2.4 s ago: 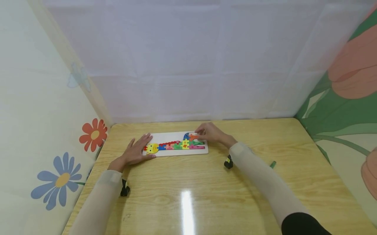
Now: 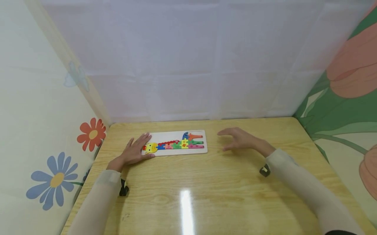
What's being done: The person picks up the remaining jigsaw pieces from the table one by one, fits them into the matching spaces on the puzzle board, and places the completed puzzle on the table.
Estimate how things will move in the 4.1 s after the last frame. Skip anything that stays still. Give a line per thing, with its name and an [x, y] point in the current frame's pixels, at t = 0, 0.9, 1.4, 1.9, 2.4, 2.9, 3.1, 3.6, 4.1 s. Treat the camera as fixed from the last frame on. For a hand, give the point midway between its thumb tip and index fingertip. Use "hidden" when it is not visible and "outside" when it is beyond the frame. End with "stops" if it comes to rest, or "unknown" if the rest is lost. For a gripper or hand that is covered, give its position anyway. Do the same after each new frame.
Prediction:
right hand: [214, 142] [228, 146] [235, 150] [243, 155] [250, 160] [256, 163] [258, 165] [260, 167] [261, 167]

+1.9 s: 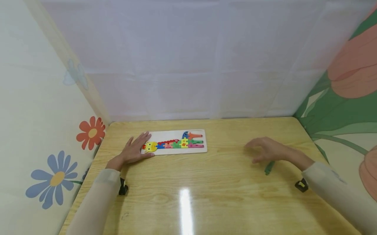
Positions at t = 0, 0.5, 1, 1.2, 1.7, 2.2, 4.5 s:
right hand: [242, 155] [250, 159] [256, 163] [258, 165] [260, 167] stops

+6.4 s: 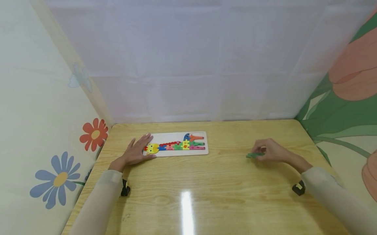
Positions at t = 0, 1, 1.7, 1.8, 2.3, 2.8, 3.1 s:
green jigsaw piece: [254, 155] [243, 145] [235, 138] [233, 137] [227, 135] [221, 133] [218, 133]
right hand: [247, 157] [237, 147] [229, 140] [227, 139] [221, 137] [215, 135] [213, 135]

